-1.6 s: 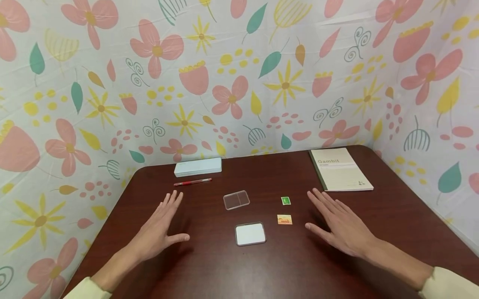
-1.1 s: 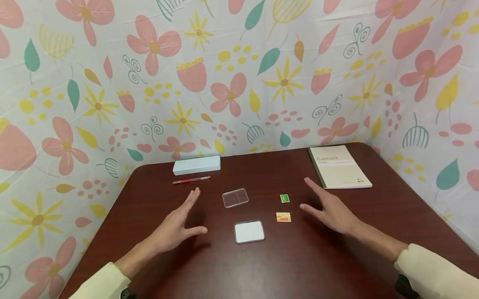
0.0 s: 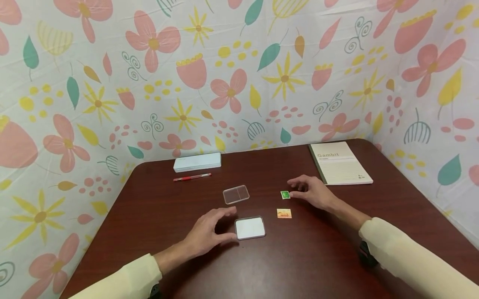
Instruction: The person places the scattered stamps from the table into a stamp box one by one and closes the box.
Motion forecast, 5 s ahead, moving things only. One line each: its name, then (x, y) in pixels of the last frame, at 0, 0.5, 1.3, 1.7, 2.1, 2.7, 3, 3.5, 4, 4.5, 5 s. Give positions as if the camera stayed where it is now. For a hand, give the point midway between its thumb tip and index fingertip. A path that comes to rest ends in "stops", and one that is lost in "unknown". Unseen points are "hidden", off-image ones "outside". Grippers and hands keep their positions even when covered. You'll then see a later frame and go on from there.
green postage stamp: (285, 195) (285, 195) (285, 195) (286, 195) (286, 195) (286, 194) (287, 193) (287, 193) (286, 192) (279, 193) (268, 207)
right hand: (297, 189) (295, 193) (295, 193) (296, 194) (295, 194) (297, 194) (298, 193) (298, 190) (297, 190) (289, 192) (278, 206)

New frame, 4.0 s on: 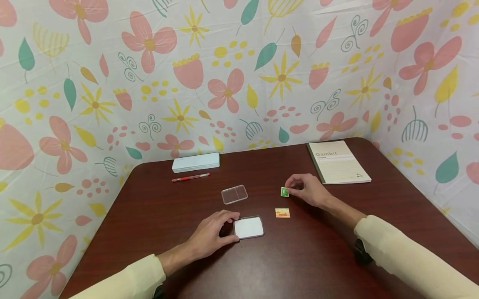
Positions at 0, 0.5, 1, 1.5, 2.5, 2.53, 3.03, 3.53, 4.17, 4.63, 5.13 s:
green postage stamp: (284, 192) (277, 193) (266, 206) (258, 222) stops
right hand: (295, 190) (287, 192) (276, 205) (267, 221) (266, 223) (266, 223) (266, 223) (266, 223) (266, 221) (267, 212) (274, 204)

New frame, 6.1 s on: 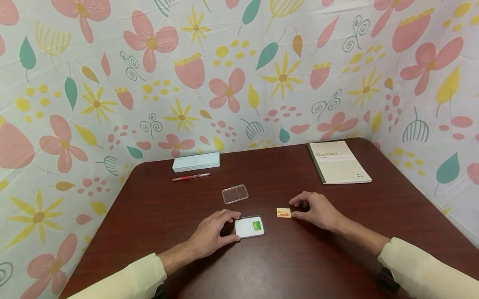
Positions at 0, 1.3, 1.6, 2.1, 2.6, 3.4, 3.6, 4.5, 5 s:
yellow-orange postage stamp: (284, 213) (284, 213) (284, 213) (284, 211) (284, 209) (283, 201) (280, 200) (256, 216) (249, 221)
right hand: (298, 210) (297, 214) (297, 213) (297, 212) (296, 209) (295, 204) (293, 202) (269, 218) (261, 221)

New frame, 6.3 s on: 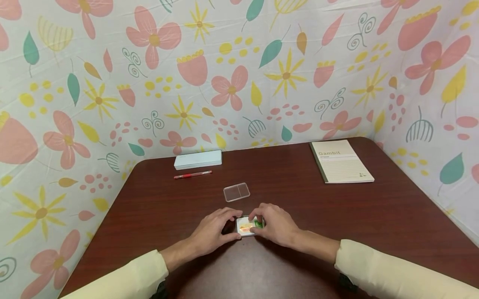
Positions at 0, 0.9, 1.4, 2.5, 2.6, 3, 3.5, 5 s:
left hand: (250, 224) (250, 225) (250, 224) (250, 224) (250, 224) (244, 218) (236, 202) (238, 193)
right hand: (258, 227) (257, 228) (257, 227) (257, 222) (257, 218) (259, 203) (259, 195) (253, 189)

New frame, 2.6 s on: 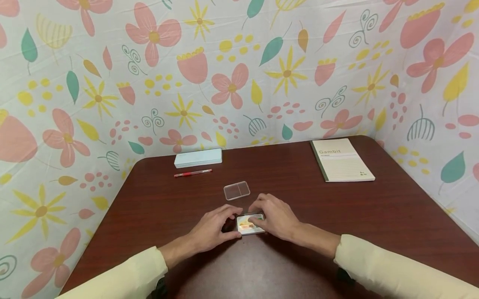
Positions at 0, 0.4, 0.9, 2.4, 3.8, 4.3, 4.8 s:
clear plastic box lid: (237, 191) (237, 191) (237, 191) (238, 191) (239, 192) (243, 193) (246, 197)
left hand: (250, 222) (245, 217) (237, 201) (238, 192) (239, 194) (242, 195) (246, 200)
right hand: (258, 217) (260, 201) (259, 193) (253, 188) (255, 189) (258, 190) (262, 196)

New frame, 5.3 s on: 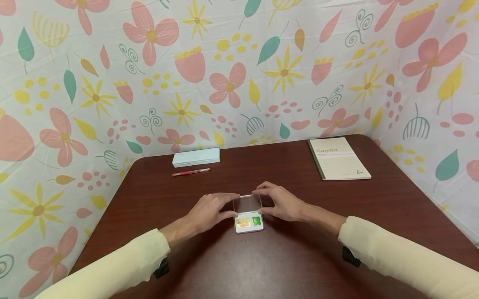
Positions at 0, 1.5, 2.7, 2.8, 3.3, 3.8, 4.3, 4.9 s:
clear plastic box lid: (248, 203) (248, 222) stops
left hand: (247, 206) (248, 224) stops
right hand: (263, 203) (264, 221) stops

